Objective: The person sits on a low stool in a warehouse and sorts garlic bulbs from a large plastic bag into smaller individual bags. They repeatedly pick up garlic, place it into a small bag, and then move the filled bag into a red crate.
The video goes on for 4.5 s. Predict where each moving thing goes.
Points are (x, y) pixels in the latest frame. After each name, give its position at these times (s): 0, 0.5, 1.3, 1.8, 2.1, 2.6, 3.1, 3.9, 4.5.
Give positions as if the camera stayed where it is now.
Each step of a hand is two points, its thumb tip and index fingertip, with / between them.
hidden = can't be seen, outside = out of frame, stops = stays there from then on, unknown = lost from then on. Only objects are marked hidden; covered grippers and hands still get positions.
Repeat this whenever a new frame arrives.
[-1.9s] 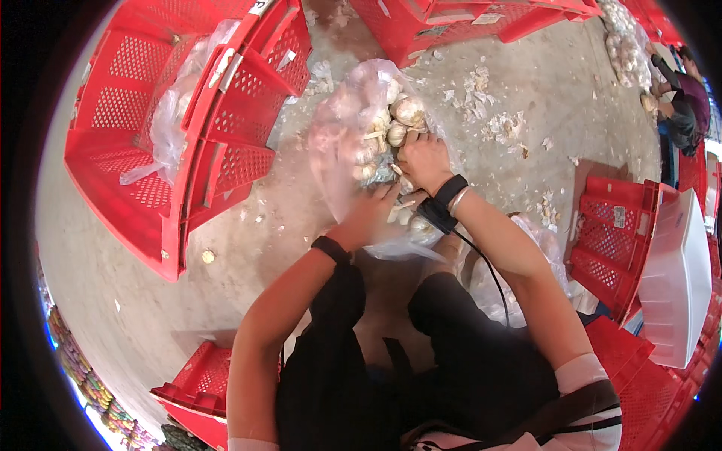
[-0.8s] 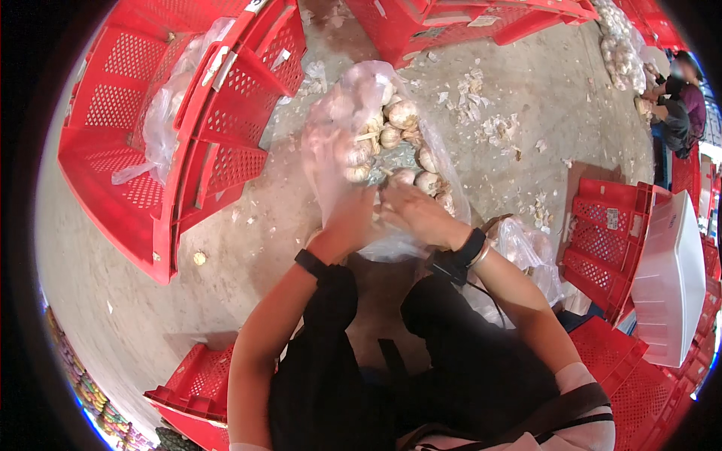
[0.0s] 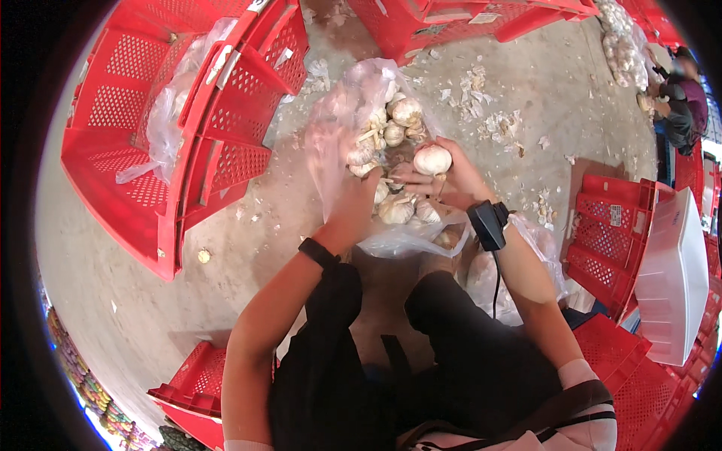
white garlic bulb: (432, 160) (428, 184) (425, 188) hidden hidden hidden hidden hidden hidden
white garlic bulb: hidden hidden hidden (364, 157) (357, 157) (357, 156) (376, 173) (410, 182) hidden
white garlic bulb: hidden hidden hidden hidden hidden (338, 186) (312, 191) (344, 188) hidden
left hand: (385, 223)/(378, 170) (395, 236)/(405, 190) (398, 237)/(400, 195) (349, 198)/(337, 169) (348, 199)/(339, 168) (351, 193)/(339, 168) (286, 165)/(313, 156) (353, 198)/(354, 197) (373, 186)/(383, 171)
right hand: (439, 136)/(421, 153) (418, 166)/(415, 166) (410, 198)/(412, 181) (401, 191)/(410, 187) (367, 182)/(374, 142) (375, 167)/(365, 136) (375, 179)/(372, 150) (401, 182)/(408, 168) (381, 152)/(359, 131)

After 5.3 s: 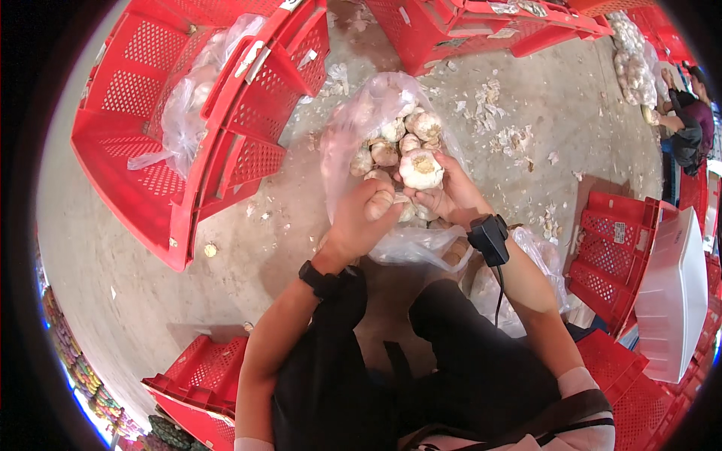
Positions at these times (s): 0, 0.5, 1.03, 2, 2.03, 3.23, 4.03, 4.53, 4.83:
white garlic bulb: (426, 125) (426, 125) (438, 141) hidden hidden hidden hidden hidden hidden
white garlic bulb: hidden hidden hidden hidden hidden (419, 122) (419, 122) (425, 142) (452, 170)
left hand: (399, 206)/(391, 195) (366, 197)/(373, 177) (390, 174)/(391, 151) (405, 246)/(404, 227) (403, 247)/(401, 227) (387, 152)/(411, 164) (387, 168)/(387, 156) (348, 145)/(348, 134) (404, 169)/(401, 152)
right hand: (437, 152)/(407, 158) (404, 187)/(404, 178) (432, 140)/(433, 127) (435, 240)/(435, 213) (435, 233)/(436, 208) (484, 179)/(446, 171) (419, 162)/(422, 137) (416, 160)/(421, 130) (457, 163)/(443, 154)

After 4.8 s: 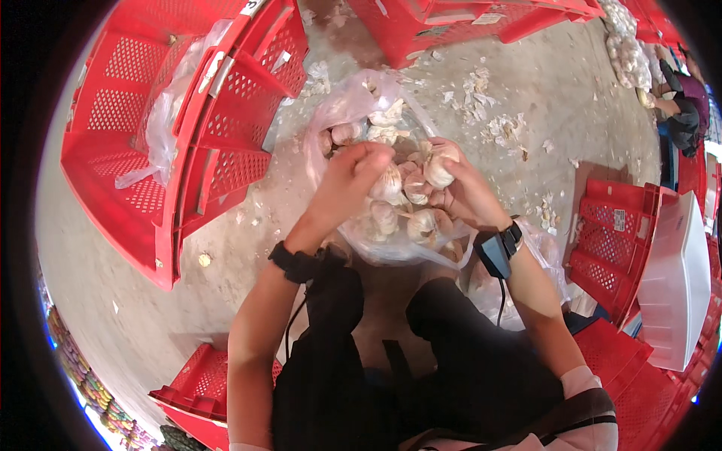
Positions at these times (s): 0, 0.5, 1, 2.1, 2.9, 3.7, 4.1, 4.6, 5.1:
white garlic bulb: (440, 167) (458, 179) (454, 178) hidden hidden hidden hidden hidden hidden
large garlic bulb: (382, 180) (391, 206) (410, 194) (433, 191) hidden hidden hidden hidden hidden
large garlic bulb: hidden hidden hidden (347, 159) (340, 161) (402, 192) (409, 192) hidden hidden
white garlic bulb with stem: (384, 135) (384, 135) (384, 135) (384, 135) (416, 159) (450, 186) (451, 208) hidden hidden
left hand: (390, 168)/(387, 150) (420, 224)/(411, 185) (424, 219)/(410, 164) (443, 213)/(440, 172) (346, 164)/(350, 154) (394, 189)/(404, 169) (383, 194)/(388, 181) (359, 156)/(363, 135) (364, 145)/(367, 125)
right hand: (445, 158)/(430, 150) (447, 176)/(446, 168) (452, 158)/(439, 156) (459, 174)/(462, 160) (415, 147)/(413, 138) (446, 151)/(427, 160) (431, 202)/(419, 161) (391, 159)/(388, 138) (388, 118)/(396, 104)

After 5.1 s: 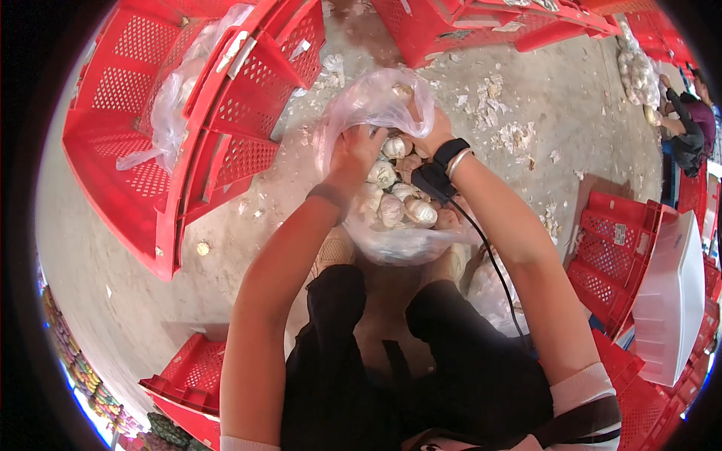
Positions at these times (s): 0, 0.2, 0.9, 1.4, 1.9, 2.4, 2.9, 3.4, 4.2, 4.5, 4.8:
pinkish garlic bulb: hidden hidden (387, 206) (385, 184) hidden hidden hidden hidden hidden hidden hidden
white garlic bulb: hidden hidden (436, 199) (425, 188) hidden hidden hidden hidden hidden hidden hidden
white garlic bulb: hidden hidden (355, 145) (355, 145) (360, 157) (364, 169) (392, 192) hidden hidden hidden hidden
white garlic bulb with stem: hidden hidden hidden hidden hidden (426, 119) (450, 186) hidden hidden hidden hidden
white garlic bulb: hidden hidden hidden hidden hidden hidden hidden hidden (354, 170) (373, 200) (378, 198)
white garlic bulb: hidden hidden hidden hidden hidden hidden hidden hidden hidden (409, 156) (432, 178)
left hand: (369, 144)/(374, 124) (360, 153)/(364, 136) (403, 219)/(397, 187) (409, 202)/(405, 164) (370, 161)/(365, 141) (382, 164)/(379, 162) (402, 172)/(401, 190) (346, 150)/(345, 133) (349, 176)/(347, 145) (396, 225)/(388, 175) (400, 213)/(388, 182)
right hand: (396, 118)/(404, 105) (390, 129)/(395, 107) (421, 227)/(427, 172) (414, 197)/(413, 174) (392, 110)/(388, 91) (417, 122)/(414, 96) (451, 156)/(438, 164) (384, 127)/(378, 113) (365, 148)/(362, 127) (420, 133)/(399, 130) (436, 150)/(417, 161)

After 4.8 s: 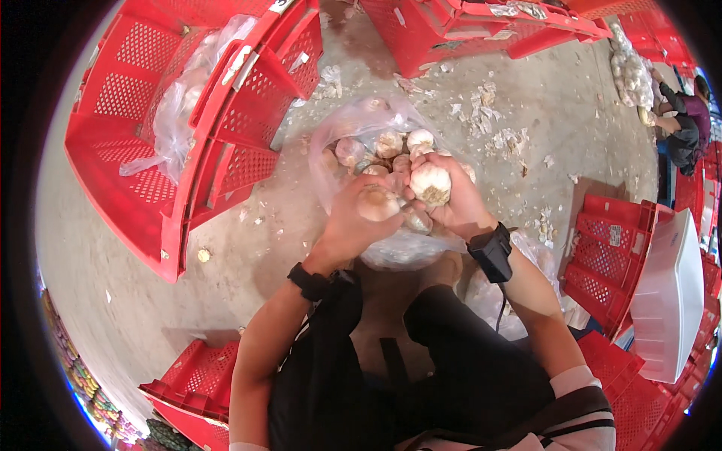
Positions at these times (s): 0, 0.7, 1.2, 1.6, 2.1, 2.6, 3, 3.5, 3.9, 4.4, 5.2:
clear plastic bag of garlic: (393, 183) (393, 183) (393, 183) (393, 183) (393, 183) (393, 183) (393, 183) (393, 183) (394, 188) (430, 189) (594, 224)
white garlic bulb: hidden hidden (355, 138) (361, 179) (375, 167) hidden hidden hidden hidden hidden hidden
white garlic bulb: hidden hidden hidden (382, 131) (421, 159) (406, 162) hidden hidden hidden hidden hidden
white garlic bulb: hidden hidden hidden hidden hidden hidden (330, 155) (366, 199) (371, 188) (396, 161) hidden
left hand: (400, 217)/(388, 188) (344, 135)/(346, 125) (365, 137)/(361, 120) (357, 153)/(375, 157) (361, 158)/(354, 144) (331, 164)/(329, 153) (339, 159)/(332, 135) (387, 217)/(383, 183) (369, 199)/(370, 167) (394, 175)/(395, 140) (260, 323)/(237, 243)
right hand: (434, 156)/(416, 167) (368, 124)/(361, 110) (366, 133)/(364, 116) (381, 116)/(372, 121) (427, 129)/(412, 143) (402, 155)/(399, 148) (421, 179)/(418, 160) (440, 254)/(443, 241) (481, 254)/(477, 240) (502, 248)/(508, 240) (651, 308)/(646, 292)

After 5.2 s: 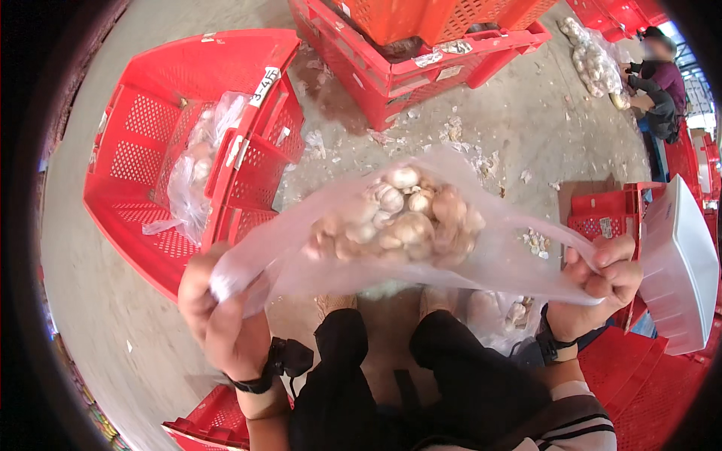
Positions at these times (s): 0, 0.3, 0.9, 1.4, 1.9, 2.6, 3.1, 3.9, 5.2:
clear plastic bag of garlic: (397, 225) (374, 237) (337, 244) (357, 244) (374, 231) (386, 228) (389, 229) (366, 249) (92, 216)
left hand: (256, 314)/(243, 269) (427, 307)/(429, 246) (406, 231)/(403, 232) (400, 205)/(398, 200) (364, 262)/(369, 259) (397, 221)/(395, 218) (385, 238)/(388, 231) (423, 239)/(414, 230) (95, 297)/(98, 279)
right hand: (602, 285)/(602, 271) (437, 301)/(445, 286) (434, 248)/(428, 237) (441, 165)/(426, 163) (442, 156)/(435, 163) (405, 227)/(398, 214) (404, 210)/(396, 212) (481, 225)/(475, 235) (626, 305)/(618, 308)

